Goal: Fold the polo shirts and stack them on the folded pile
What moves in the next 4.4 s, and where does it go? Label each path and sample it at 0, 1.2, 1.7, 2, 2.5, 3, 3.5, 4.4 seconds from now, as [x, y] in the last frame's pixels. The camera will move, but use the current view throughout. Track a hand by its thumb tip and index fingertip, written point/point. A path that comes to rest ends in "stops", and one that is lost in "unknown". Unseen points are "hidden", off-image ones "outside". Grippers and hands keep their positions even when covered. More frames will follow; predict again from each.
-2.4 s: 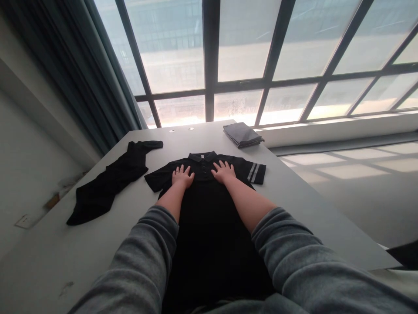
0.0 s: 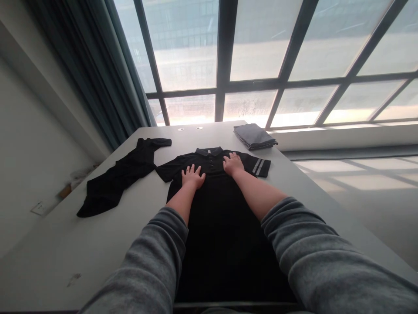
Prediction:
black polo shirt with white-striped sleeve: [219, 216] [216, 214] [215, 215] [213, 214] [214, 214] [210, 213] stops
left hand: [205, 173]/[200, 166] [209, 170]/[204, 165] [200, 172]/[196, 166] [205, 173]/[199, 167] [205, 177]/[203, 169] [197, 180]/[197, 172] [191, 182]/[189, 174] [170, 172]/[167, 169]

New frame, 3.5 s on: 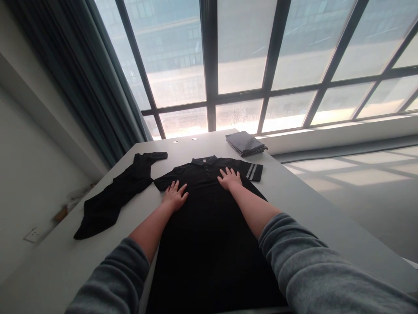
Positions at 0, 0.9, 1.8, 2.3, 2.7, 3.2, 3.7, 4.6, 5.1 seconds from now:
left hand: [187, 193]/[185, 184] [167, 185]/[164, 181] [179, 179]/[173, 175] [153, 182]/[146, 180] [166, 178]/[165, 174] [188, 178]/[182, 174] stops

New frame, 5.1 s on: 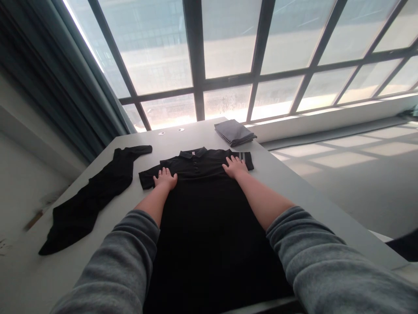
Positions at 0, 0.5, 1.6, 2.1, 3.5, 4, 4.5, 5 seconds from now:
left hand: [176, 173]/[168, 168] [167, 172]/[158, 170] [185, 180]/[179, 173] [202, 194]/[199, 182] [191, 233]/[196, 213] [192, 237]/[195, 214] unknown

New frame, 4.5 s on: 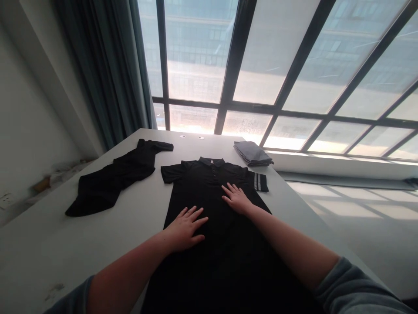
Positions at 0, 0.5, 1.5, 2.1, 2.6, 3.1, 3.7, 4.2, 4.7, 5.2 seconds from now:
right hand: [222, 197]/[222, 186] [229, 201]/[228, 190] [244, 309]/[224, 286] [247, 239]/[236, 226] outside/[238, 297] [237, 216]/[231, 199] [236, 236]/[227, 216] [252, 290]/[233, 257] [251, 279]/[234, 255] [253, 281]/[234, 256]

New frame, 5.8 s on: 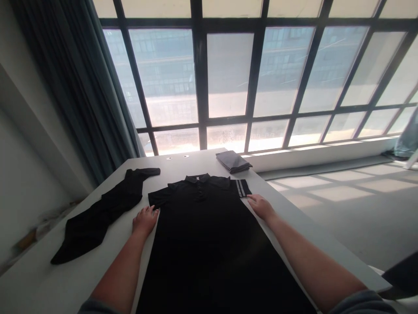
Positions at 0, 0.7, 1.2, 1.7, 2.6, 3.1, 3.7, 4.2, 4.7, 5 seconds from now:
left hand: [156, 208]/[154, 205] [159, 202]/[157, 202] [157, 202]/[155, 197] [158, 202]/[149, 199] [158, 197]/[159, 195] [155, 193]/[158, 194] [160, 189]/[163, 190] [160, 188]/[163, 189] [168, 195]/[170, 191] [167, 207]/[180, 199]
right hand: [249, 199]/[246, 196] [247, 193]/[248, 190] [247, 195]/[247, 191] [248, 195]/[247, 192] [211, 204]/[207, 198] [165, 216]/[163, 205] [163, 217]/[159, 208] [163, 221]/[157, 210] [181, 188]/[176, 188] [178, 187]/[174, 186]

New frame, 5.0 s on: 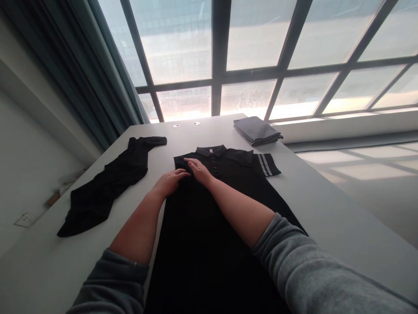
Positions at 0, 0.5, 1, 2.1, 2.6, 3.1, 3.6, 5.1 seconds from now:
left hand: [176, 183]/[191, 175] [175, 183]/[179, 176] [180, 177]/[178, 178] [180, 167]/[179, 161] [178, 175]/[181, 167] [169, 193]/[172, 183] [176, 202]/[179, 188] unknown
right hand: [189, 162]/[183, 160] [182, 174]/[183, 172] [189, 173]/[191, 164] [181, 178]/[190, 165] [186, 175]/[191, 164] unknown

